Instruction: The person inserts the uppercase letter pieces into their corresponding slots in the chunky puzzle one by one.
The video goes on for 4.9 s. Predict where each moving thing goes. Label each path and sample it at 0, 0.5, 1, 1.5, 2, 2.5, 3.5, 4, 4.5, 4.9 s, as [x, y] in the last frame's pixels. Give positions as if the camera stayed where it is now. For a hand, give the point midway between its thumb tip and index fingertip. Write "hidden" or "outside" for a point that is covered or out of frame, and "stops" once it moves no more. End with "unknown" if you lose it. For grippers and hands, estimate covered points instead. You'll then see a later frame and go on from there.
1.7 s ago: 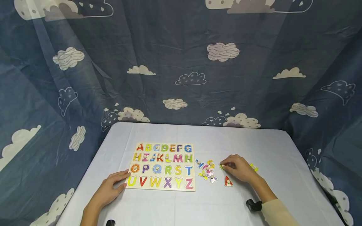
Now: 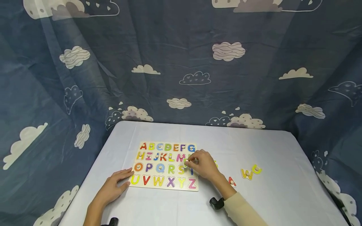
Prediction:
green letter R piece: [186, 163] [171, 168] stops
yellow letter S piece: [215, 163] [215, 163] [215, 163] [215, 163] [215, 163] [215, 164] [215, 166] [209, 160] [188, 164] [182, 169]
right hand: [191, 162] [179, 165] [176, 167] [176, 168] [186, 164] [212, 158] [219, 163] [213, 161] [194, 164] [188, 168]

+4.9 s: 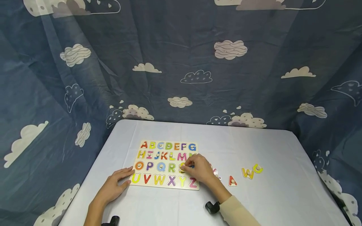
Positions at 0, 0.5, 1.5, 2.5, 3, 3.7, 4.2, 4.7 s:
blue letter T piece: hidden hidden hidden [202, 161] [202, 160] [192, 165] [192, 167] [193, 168]
right hand: [189, 167] [187, 169] [199, 162] [208, 161] [207, 158] [197, 164] stops

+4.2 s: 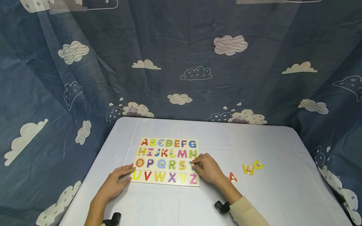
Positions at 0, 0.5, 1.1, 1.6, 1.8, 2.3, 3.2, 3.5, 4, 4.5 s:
yellow letter U piece: [258, 165] [258, 165] [258, 165] [258, 165] [258, 165] [258, 165] [250, 159] [235, 156] [207, 155] [181, 158]
right hand: [197, 164] [198, 163] [217, 158] [246, 156] [254, 160] [262, 165] [256, 160] [241, 157] [212, 155] [187, 158]

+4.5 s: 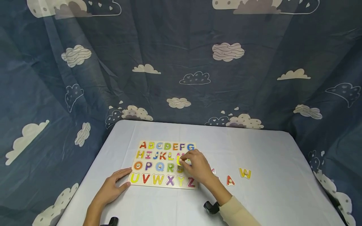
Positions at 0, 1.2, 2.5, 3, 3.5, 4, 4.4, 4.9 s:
yellow letter U piece: [179, 161] [136, 178] stops
red letter V piece: [230, 181] [230, 181] [230, 181] [230, 181] [230, 182] [229, 182] [222, 178] [205, 170]
right hand: [185, 161] [145, 175] [193, 162] [227, 171] [232, 179] [233, 181] [227, 178] [210, 170]

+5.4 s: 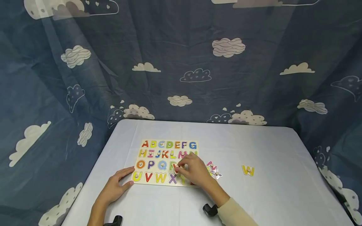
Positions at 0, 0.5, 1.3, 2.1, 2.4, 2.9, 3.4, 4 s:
red letter V piece: [176, 168] [149, 177] stops
right hand: [181, 168] [156, 174] [153, 176] [159, 172] [177, 167] [226, 159] [249, 167] [250, 167]

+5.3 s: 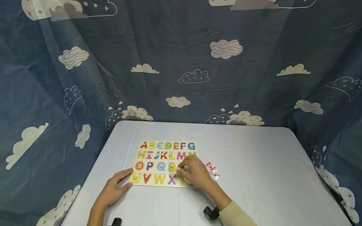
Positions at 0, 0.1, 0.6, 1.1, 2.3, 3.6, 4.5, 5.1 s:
yellow-orange letter W piece: [176, 169] [171, 170] [158, 178] stops
purple letter X piece: [216, 175] [216, 175] [216, 175] [216, 175] hidden [218, 170] [181, 172] [171, 178]
right hand: [183, 169] [178, 170] [165, 177] [164, 178] [202, 169] [225, 169] [186, 169] [176, 176]

